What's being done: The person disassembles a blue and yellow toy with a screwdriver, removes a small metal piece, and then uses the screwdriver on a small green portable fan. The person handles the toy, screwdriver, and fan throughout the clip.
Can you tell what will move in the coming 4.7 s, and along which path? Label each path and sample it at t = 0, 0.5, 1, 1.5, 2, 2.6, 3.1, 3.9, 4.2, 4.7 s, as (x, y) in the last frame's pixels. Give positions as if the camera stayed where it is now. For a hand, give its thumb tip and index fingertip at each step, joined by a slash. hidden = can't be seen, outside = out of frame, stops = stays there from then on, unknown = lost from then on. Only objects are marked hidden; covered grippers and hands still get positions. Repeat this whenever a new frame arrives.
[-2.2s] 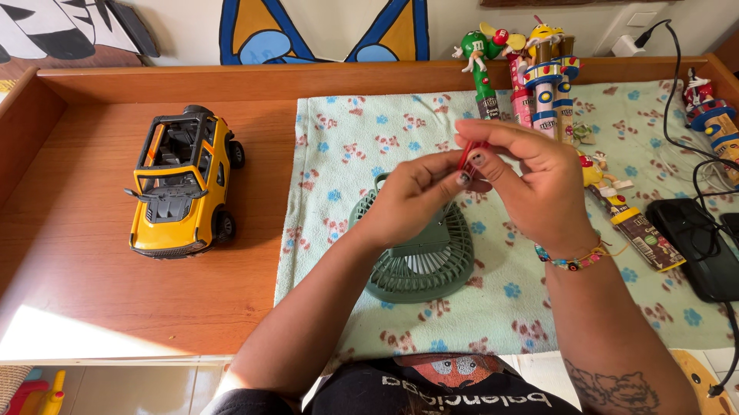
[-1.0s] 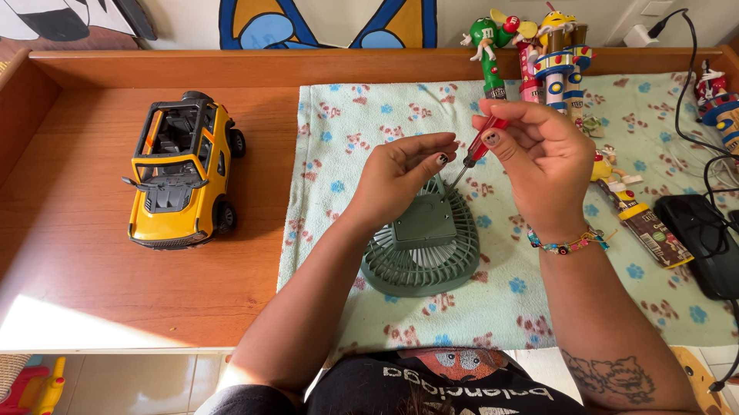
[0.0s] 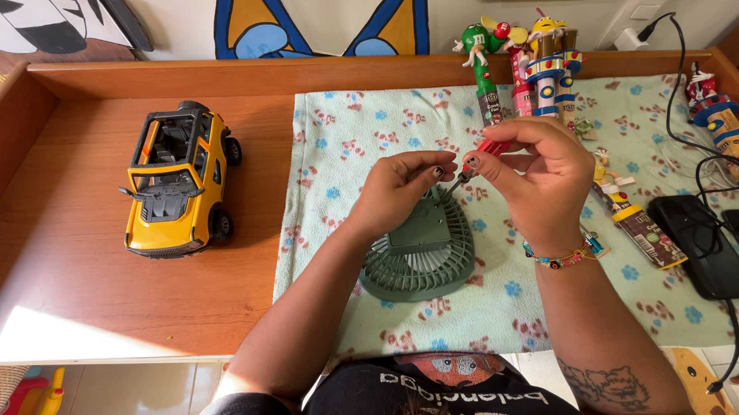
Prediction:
red-handled screwdriver: (472, 166) (466, 167) (464, 170) (462, 153) (462, 155) (469, 150) (467, 150) (456, 148) (459, 151) (416, 166)
left hand: (436, 172)/(450, 158) (437, 172)/(451, 160) (449, 169)/(468, 154) (464, 167)/(474, 149) (469, 169)/(477, 145) (472, 165)/(489, 147) (470, 167)/(484, 142) (465, 168)/(455, 143) (437, 167)/(443, 135) (407, 177)/(417, 154)
right hand: (476, 155)/(492, 129) (473, 154)/(484, 131) (461, 152)/(474, 131) (463, 140)/(461, 124) (466, 140)/(471, 124) (468, 147)/(459, 126) (463, 137)/(464, 110) (454, 159)/(460, 118) (465, 140)/(477, 107) (416, 157)/(420, 127)

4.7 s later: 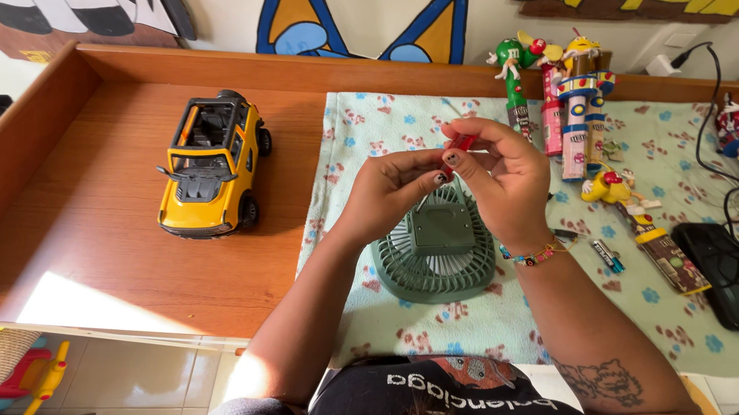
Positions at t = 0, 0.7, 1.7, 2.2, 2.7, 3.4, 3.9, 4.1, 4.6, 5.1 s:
left hand: (438, 176)/(449, 155) (443, 177)/(454, 146) (437, 171)/(461, 150) (438, 171)/(462, 151) (440, 173)/(462, 160) (434, 169)/(457, 158) (442, 176)/(437, 162) (456, 177)/(447, 155) (454, 175)/(448, 159) (451, 167)/(451, 140)
right hand: (451, 156)/(458, 127) (457, 153)/(453, 127) (446, 153)/(459, 130) (437, 157)/(459, 130) (438, 158)/(457, 132) (436, 154)/(446, 132) (434, 171)/(440, 131) (443, 151)/(444, 123) (438, 160)/(441, 118) (460, 153)/(444, 113)

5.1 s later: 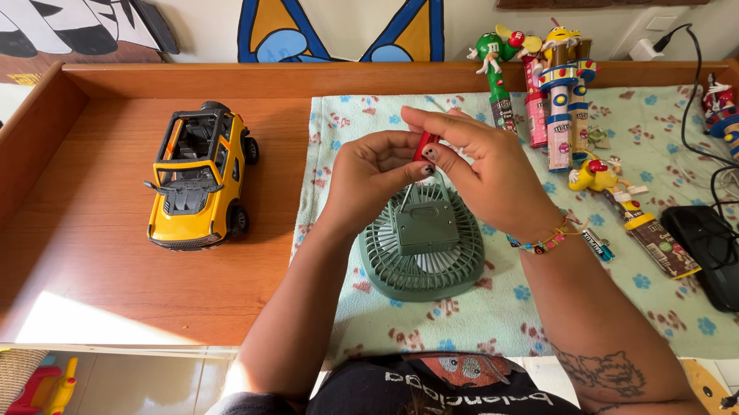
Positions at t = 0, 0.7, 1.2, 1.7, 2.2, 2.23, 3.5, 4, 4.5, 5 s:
red-handled screwdriver: (421, 156) (417, 153) (419, 154) (440, 151) (490, 159) (491, 159) (474, 152) (460, 158) (486, 159) (494, 167)
left hand: (425, 167)/(424, 140) (426, 162)/(435, 158) (422, 179)/(425, 170) (438, 184)/(440, 150) (439, 245)/(437, 197) (441, 245)/(437, 197) (465, 180)/(469, 163) (475, 178)/(476, 170) (466, 189)/(470, 151) (465, 196)/(471, 160)
right hand: (429, 153)/(410, 115) (426, 156)/(412, 124) (421, 170)/(406, 135) (440, 144)/(439, 112) (509, 142)/(510, 105) (509, 142)/(508, 106) (463, 156)/(474, 128) (465, 163)/(459, 121) (474, 161)/(479, 120) (486, 167)/(488, 126)

